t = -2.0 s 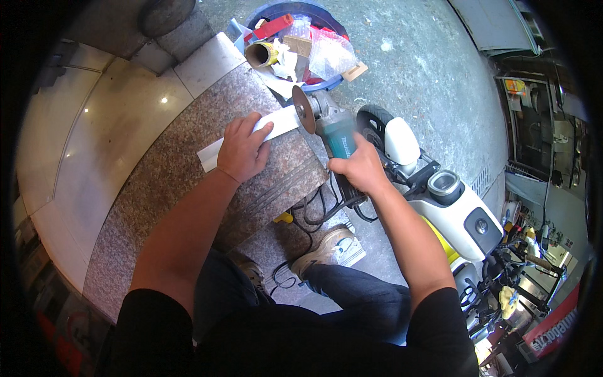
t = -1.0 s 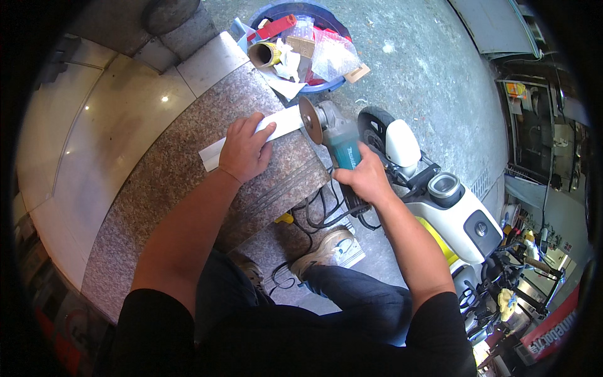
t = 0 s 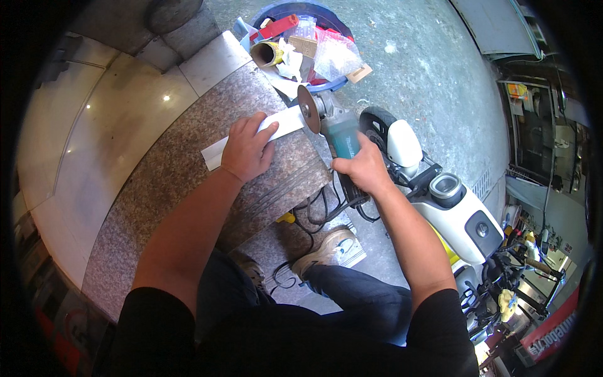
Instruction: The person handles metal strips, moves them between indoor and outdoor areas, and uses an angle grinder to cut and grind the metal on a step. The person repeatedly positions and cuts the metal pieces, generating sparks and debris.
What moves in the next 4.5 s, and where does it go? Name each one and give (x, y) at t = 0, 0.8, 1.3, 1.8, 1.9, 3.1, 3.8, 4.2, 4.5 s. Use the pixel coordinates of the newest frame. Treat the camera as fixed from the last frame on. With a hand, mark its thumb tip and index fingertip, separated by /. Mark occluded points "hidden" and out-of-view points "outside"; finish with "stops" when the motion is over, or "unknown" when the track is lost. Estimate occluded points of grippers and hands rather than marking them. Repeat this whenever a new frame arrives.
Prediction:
teal angle grinder: (342, 135) (346, 148) (376, 183) (377, 193) (378, 195) (370, 201) (377, 197) (376, 195) (372, 191)
silver-white metal strip: (256, 135) (256, 135) (262, 123) (260, 139) (260, 141) (252, 150) (253, 174) (254, 155) (260, 132)
left hand: (269, 143)/(276, 125) (268, 143)/(276, 124) (263, 133)/(266, 119) (262, 142)/(266, 126) (261, 144)/(265, 128) (251, 155)/(258, 138) (247, 182)/(272, 175) (258, 166)/(266, 139) (267, 140)/(275, 122)
right hand: (334, 163)/(345, 137) (338, 178)/(348, 150) (362, 214)/(370, 190) (362, 222)/(371, 203) (363, 223)/(372, 204) (358, 229)/(365, 211) (364, 225)/(370, 206) (362, 225)/(368, 204) (358, 223)/(367, 201)

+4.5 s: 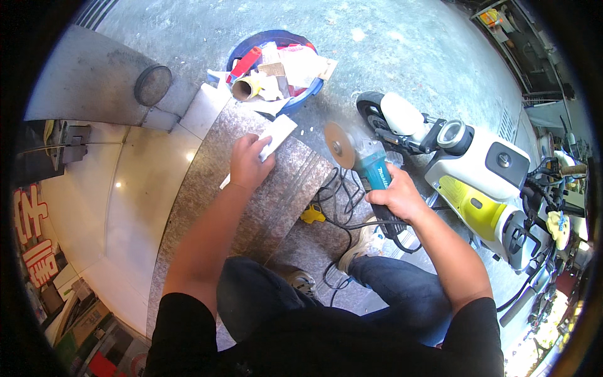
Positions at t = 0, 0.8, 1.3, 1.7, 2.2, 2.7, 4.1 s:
teal angle grinder: (370, 163) (340, 142) (341, 143) (341, 141) (341, 140) (335, 132) (332, 126)
right hand: (367, 196)/(371, 174) (339, 168)/(346, 142) (342, 169)/(344, 143) (343, 168)/(345, 142) (343, 167)/(345, 142) (337, 158)/(340, 132) (336, 152)/(337, 127)

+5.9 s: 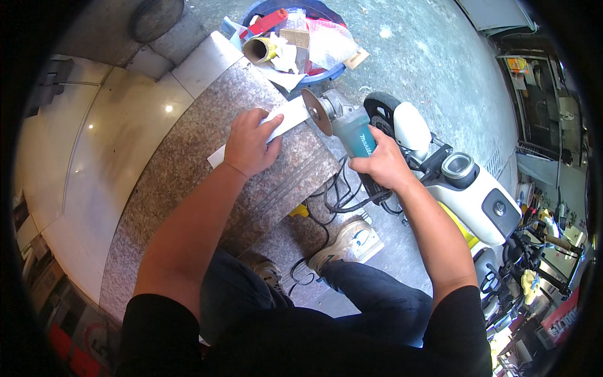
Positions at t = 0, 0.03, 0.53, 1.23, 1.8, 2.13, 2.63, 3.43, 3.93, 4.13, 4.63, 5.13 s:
teal angle grinder: (354, 132) (354, 133) (355, 132) (359, 137) (388, 170) (388, 173) (378, 174) (349, 135) (348, 135) (348, 135) (353, 134) (372, 150)
silver-white metal strip: (261, 130) (261, 130) (261, 130) (262, 130) (255, 123) (253, 125) (260, 124) (255, 115) (254, 116) (254, 115) (256, 116) (253, 108)
left hand: (274, 138)/(282, 117) (274, 138)/(282, 117) (275, 137)/(281, 116) (274, 137)/(280, 118) (260, 127)/(264, 112) (256, 131)/(263, 118) (261, 129)/(267, 113) (264, 125)/(272, 107) (265, 124)/(274, 106) (265, 124)/(275, 106) (266, 125)/(274, 106) (255, 113)/(258, 98)
right hand: (353, 162)/(356, 134) (353, 162)/(356, 135) (354, 160)/(358, 131) (355, 166)/(360, 139) (379, 198)/(385, 179) (380, 202)/(386, 182) (370, 202)/(374, 181) (346, 164)/(352, 141) (345, 164)/(352, 141) (344, 163)/(351, 138) (346, 163)/(354, 139) (361, 177)/(368, 157)

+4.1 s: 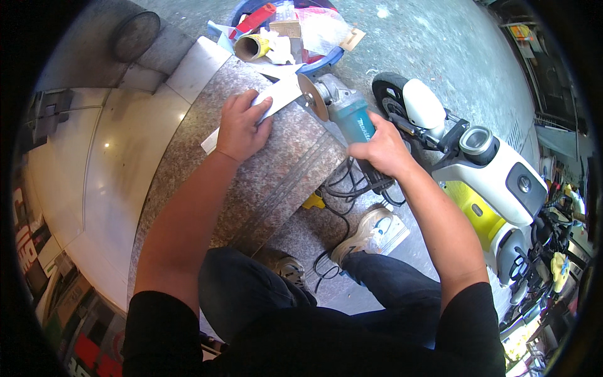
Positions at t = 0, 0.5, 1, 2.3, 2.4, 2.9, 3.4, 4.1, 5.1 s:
teal angle grinder: (352, 118) (357, 116) (380, 131) (359, 128) (357, 126) (357, 126) (354, 125) (371, 124) (402, 164)
silver-white metal strip: (253, 111) (255, 112) (251, 105) (267, 138) (267, 138) (267, 139) (266, 139) (269, 137) (265, 131)
left hand: (266, 119)/(271, 99) (267, 119)/(271, 99) (253, 109)/(256, 94) (280, 149)/(287, 129) (280, 148)/(287, 130) (281, 148)/(287, 129) (281, 147)/(288, 129) (280, 146)/(285, 127) (270, 137)/(282, 121)
right hand: (351, 148)/(357, 121) (353, 148)/(359, 122) (370, 161)/(377, 139) (352, 162)/(359, 136) (352, 161)/(360, 134) (352, 159)/(358, 129) (351, 155)/(359, 126) (360, 162)/(371, 136) (393, 194)/(401, 171)

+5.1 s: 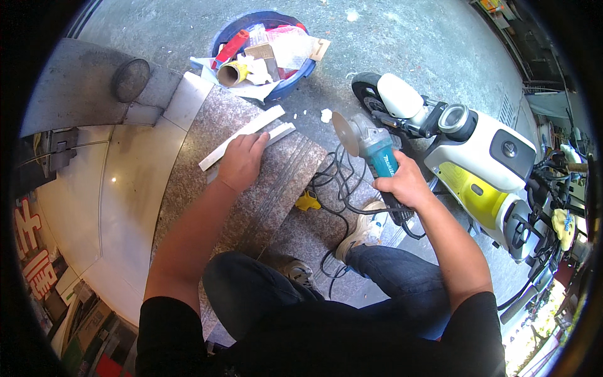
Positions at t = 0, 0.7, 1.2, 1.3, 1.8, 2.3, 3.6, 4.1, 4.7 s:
teal angle grinder: (379, 154) (374, 139) (378, 140) (376, 140) (372, 131) (370, 131) (365, 124) stops
silver-white metal strip: (253, 146) (260, 142) (258, 128) stops
left hand: (258, 151)/(266, 135) (280, 145)/(282, 132) (278, 139)/(283, 125) (279, 137)/(284, 121) (279, 138)/(285, 121) (282, 138)/(286, 120) (284, 135)/(288, 119) stops
right hand: (375, 183)/(381, 161) (384, 167)/(376, 138) (389, 165)/(376, 136) (387, 166)/(375, 137) (384, 155)/(369, 128) (384, 154)/(367, 125) (380, 146)/(361, 119) stops

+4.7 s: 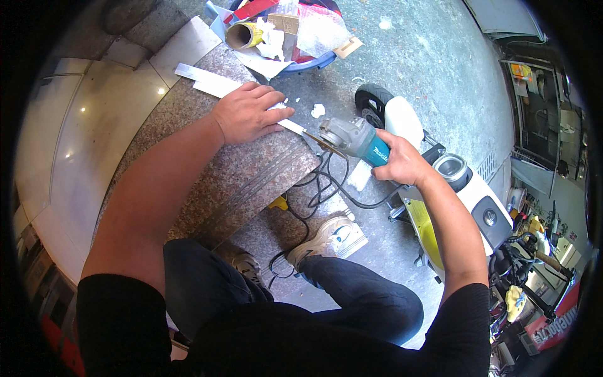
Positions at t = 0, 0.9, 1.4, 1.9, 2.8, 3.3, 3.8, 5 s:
teal angle grinder: (368, 145) (369, 145) (369, 145) (374, 152) (379, 172) (368, 167) (371, 159) (370, 151)
silver-white metal strip: (252, 107) (251, 106) (251, 107) (252, 107) (250, 125) (252, 116) (256, 109) (257, 109)
left hand: (276, 127)/(293, 109) (276, 127)/(292, 110) (278, 126)/(290, 110) (274, 126)/(286, 112) (272, 139)/(278, 131) (273, 134)/(281, 124) (282, 128)/(288, 117) (282, 128)/(286, 115)
right hand: (376, 172)/(366, 135) (377, 170)/(368, 133) (376, 170)/(367, 131) (379, 180)/(376, 138) (370, 202)/(372, 177) (370, 195)/(368, 163) (375, 187)/(370, 156) (377, 178)/(369, 144)

